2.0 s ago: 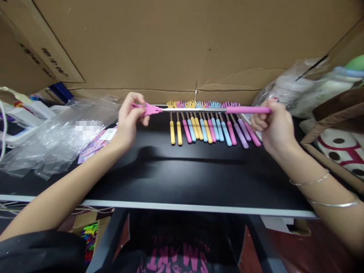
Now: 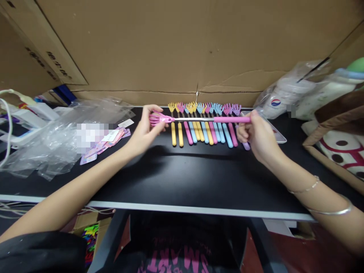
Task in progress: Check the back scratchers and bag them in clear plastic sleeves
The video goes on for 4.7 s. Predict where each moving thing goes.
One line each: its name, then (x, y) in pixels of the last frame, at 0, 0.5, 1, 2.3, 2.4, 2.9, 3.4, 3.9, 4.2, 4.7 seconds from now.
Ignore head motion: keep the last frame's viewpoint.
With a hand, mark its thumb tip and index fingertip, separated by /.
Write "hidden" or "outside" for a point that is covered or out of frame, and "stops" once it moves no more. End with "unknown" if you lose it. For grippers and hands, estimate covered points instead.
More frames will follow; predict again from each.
pink telescopic back scratcher: (201, 119) (201, 120) (212, 107) (198, 120) (196, 120) (187, 128) (181, 140) (174, 151) (171, 151) (167, 138)
left hand: (165, 120)/(160, 112) (170, 122)/(166, 116) (152, 107)/(146, 104) (166, 120)/(163, 106) (164, 117)/(161, 106) (159, 114)/(156, 107) (162, 120)/(159, 115) (164, 126)/(165, 120) stops
right hand: (252, 107)/(249, 124) (247, 110)/(243, 126) (281, 98)/(286, 115) (234, 123)/(230, 119) (233, 123)/(229, 121) (216, 142)/(212, 144) (204, 170)/(195, 155) (192, 191)/(178, 171) (182, 190)/(172, 170) (172, 166)/(164, 153)

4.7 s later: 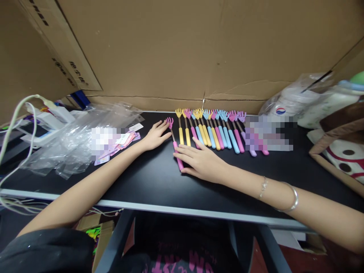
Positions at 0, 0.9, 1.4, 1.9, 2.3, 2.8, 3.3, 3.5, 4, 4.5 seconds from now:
pink telescopic back scratcher: (175, 143) (175, 128) (175, 128) (176, 129) (175, 129) (172, 129) (172, 129) (170, 128) (167, 128) (167, 128)
bunch of colorful back scratchers: (216, 130) (216, 130) (214, 130) (214, 130) (212, 130) (208, 130) (206, 131) (205, 130) (202, 130) (201, 130)
left hand: (171, 134)/(170, 124) (173, 136)/(174, 124) (178, 140)/(181, 131) (179, 141)/(181, 131) (178, 140)/(180, 130) (178, 140)/(180, 130) (178, 139)/(181, 131) (177, 138)/(180, 130) (178, 139)/(179, 129) (181, 145)/(183, 131)
right hand: (180, 170)/(172, 157) (183, 144)/(181, 132) (232, 132)/(230, 123) (228, 133)/(228, 126) (223, 134)/(224, 127) (232, 128)/(229, 123) (229, 130)/(224, 126) (227, 131)/(223, 126) (219, 137)/(216, 126) (216, 139)/(213, 127)

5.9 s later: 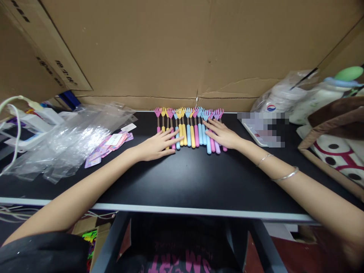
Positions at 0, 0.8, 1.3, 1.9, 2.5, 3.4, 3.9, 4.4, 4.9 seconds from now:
pink telescopic back scratcher: (159, 127) (146, 128) (137, 127) stops
bunch of colorful back scratchers: (192, 128) (179, 128) (170, 127) stops
left hand: (177, 151)/(183, 138) (171, 143)/(175, 131) (178, 155)/(178, 130) (182, 148)/(184, 132) (198, 153)/(205, 139) (197, 150)/(203, 141) stops
right hand: (204, 131)/(203, 122) (186, 133)/(187, 123) (177, 132)/(178, 122) (181, 125)/(180, 119) (204, 116)/(200, 114) (203, 122)/(201, 119) stops

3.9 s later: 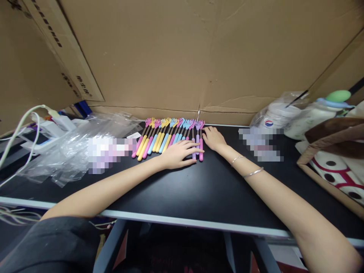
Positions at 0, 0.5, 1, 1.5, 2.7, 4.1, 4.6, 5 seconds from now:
left hand: (197, 161)/(203, 152) (197, 161)/(203, 152) (196, 161)/(203, 152) (196, 161)/(202, 152) (195, 161)/(202, 152) (195, 160)/(202, 154) (141, 125)/(136, 119) (125, 133)/(120, 122)

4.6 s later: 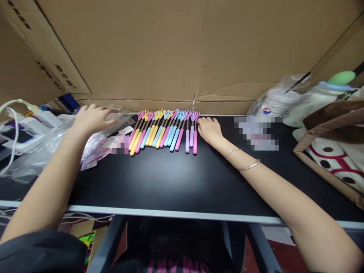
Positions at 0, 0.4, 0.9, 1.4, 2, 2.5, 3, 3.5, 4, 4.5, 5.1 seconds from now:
clear plastic sleeve: hidden (97, 119) (93, 103) (175, 139) (179, 141) (183, 145) (191, 141) (195, 143) (191, 143) (190, 138) (187, 133)
left hand: (132, 118)/(127, 112) (117, 126)/(111, 115) (105, 103)/(110, 95) (183, 139)/(197, 139) (182, 147)/(195, 146) (183, 145)/(195, 144) (175, 137)/(189, 137) (179, 144)/(193, 143) (176, 145)/(190, 145) (174, 137)/(181, 134) (178, 135)/(185, 128)
right hand: (200, 125)/(198, 122) (200, 125)/(198, 122) (200, 125)/(199, 123) (204, 122)/(199, 121) (202, 137)/(198, 138) (199, 144)/(197, 140) (211, 146)/(205, 141) (218, 140)/(214, 137) (218, 135)/(215, 134) (222, 122)/(218, 123) (195, 151)/(188, 148)

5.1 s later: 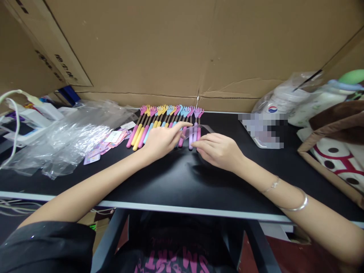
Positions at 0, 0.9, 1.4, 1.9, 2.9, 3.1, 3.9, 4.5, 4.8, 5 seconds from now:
clear plastic sleeve: (192, 130) (192, 136) (194, 166) (191, 153) (186, 146) (188, 150) (192, 142) (191, 137) (193, 124) (191, 130)
left hand: (182, 132)/(189, 124) (195, 148)/(200, 131) (190, 143)/(198, 134) (190, 142)/(181, 138) (176, 140)/(176, 137) (181, 145)/(183, 139) (183, 144)/(183, 143) (178, 142)/(184, 137) (172, 121)/(183, 122) (171, 129)/(185, 128)
right hand: (199, 149)/(191, 145) (197, 147)/(194, 145) (199, 146)/(197, 149) (197, 147)/(205, 142) (211, 141)/(214, 139) (207, 142)/(207, 140) (207, 139)/(205, 142) (216, 130)/(212, 133) (222, 123)/(216, 125) (217, 128)/(213, 130)

